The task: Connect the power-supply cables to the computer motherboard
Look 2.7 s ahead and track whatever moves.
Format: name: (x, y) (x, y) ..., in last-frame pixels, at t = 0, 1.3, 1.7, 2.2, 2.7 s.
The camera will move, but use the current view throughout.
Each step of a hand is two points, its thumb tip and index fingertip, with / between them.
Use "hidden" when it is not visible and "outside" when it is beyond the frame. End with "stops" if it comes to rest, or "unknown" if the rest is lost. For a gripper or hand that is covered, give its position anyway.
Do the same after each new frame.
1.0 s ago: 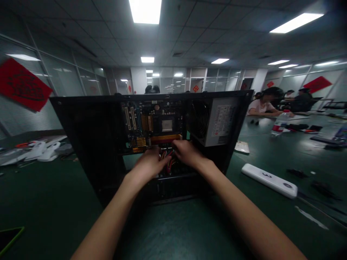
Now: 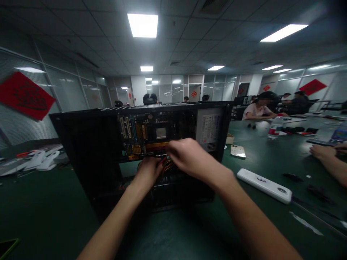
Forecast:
left hand: (162, 164)/(166, 164) (155, 162)/(156, 160) (153, 162)/(156, 160) (153, 162)/(156, 160) (155, 160)/(157, 158)
right hand: (170, 153)/(168, 154) (166, 158)/(163, 158) (165, 156)/(162, 157) stops

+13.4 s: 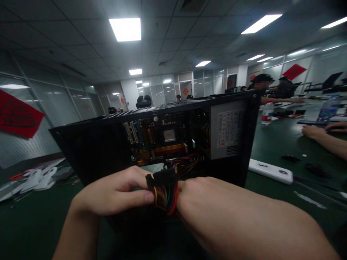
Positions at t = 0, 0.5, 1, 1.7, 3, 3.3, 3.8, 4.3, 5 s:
multicolored power cable bundle with black connector: (164, 191) (167, 196) (152, 175) (151, 164) (159, 168) (163, 168) (164, 167) (163, 170) (160, 171)
left hand: (159, 199)/(157, 214) (161, 212)/(159, 234) (149, 178)/(147, 192) (147, 159)/(148, 161) (155, 152)/(156, 157) (164, 155)/(165, 157) (162, 154)/(164, 156) (159, 166)/(163, 160) (149, 175)/(156, 167)

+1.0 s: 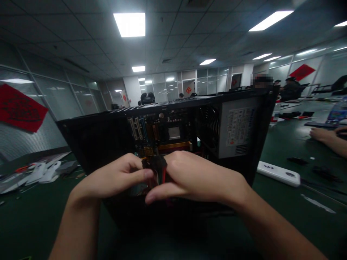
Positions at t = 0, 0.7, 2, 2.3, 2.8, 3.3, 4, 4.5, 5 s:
multicolored power cable bundle with black connector: (158, 171) (155, 160) (163, 165) (167, 165) (168, 164) (167, 167) (164, 168) stops
left hand: (156, 174)/(153, 188) (153, 155)/(153, 157) (160, 148)/(160, 154) (168, 152)/(169, 154) (167, 151)/(168, 154) (164, 163)/(168, 157) (154, 171)/(161, 164) (157, 168)/(162, 162) (159, 168)/(165, 159)
right hand: (146, 206)/(162, 189) (149, 161)/(147, 157) (172, 146)/(173, 149) (171, 154)/(172, 157) (169, 143)/(169, 145) (173, 154)/(173, 157) (171, 147)/(173, 153) (169, 144)/(173, 148) (171, 150)/(173, 155)

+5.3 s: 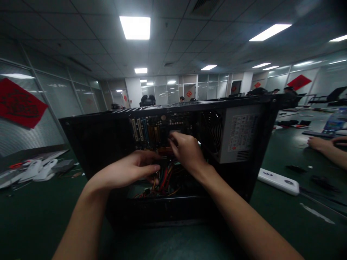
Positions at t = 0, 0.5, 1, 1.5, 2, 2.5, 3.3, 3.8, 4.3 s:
multicolored power cable bundle with black connector: (165, 169) (167, 171) (164, 170) (170, 162) (171, 158) (174, 154) (172, 151) (180, 161) (179, 169)
left hand: (163, 169)/(170, 162) (164, 171)/(170, 161) (162, 172)/(169, 163) (167, 154)/(166, 141) (165, 155)/(165, 135) (166, 149)/(168, 134) (163, 147)/(163, 136) (167, 151)/(169, 144) (172, 163)/(175, 163)
right hand: (170, 141)/(168, 139) (176, 148)/(168, 134) (176, 155)/(171, 136) (167, 144)/(157, 133) (169, 141)/(161, 132) (171, 136)/(168, 130) (177, 140)/(165, 135) (177, 157)/(171, 156) unknown

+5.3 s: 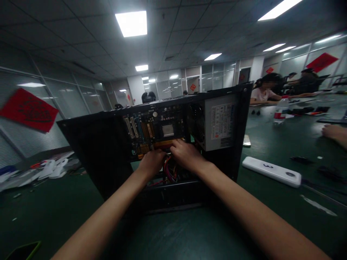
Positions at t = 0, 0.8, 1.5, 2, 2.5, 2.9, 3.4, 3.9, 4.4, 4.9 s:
left hand: (164, 157)/(166, 157) (164, 159)/(161, 160) (167, 162)/(164, 167) (164, 164)/(164, 168) (165, 163)/(164, 168) (165, 164)/(164, 168) (165, 164)/(164, 169) (165, 162)/(168, 158) (166, 164)/(171, 160) (166, 165)/(170, 162)

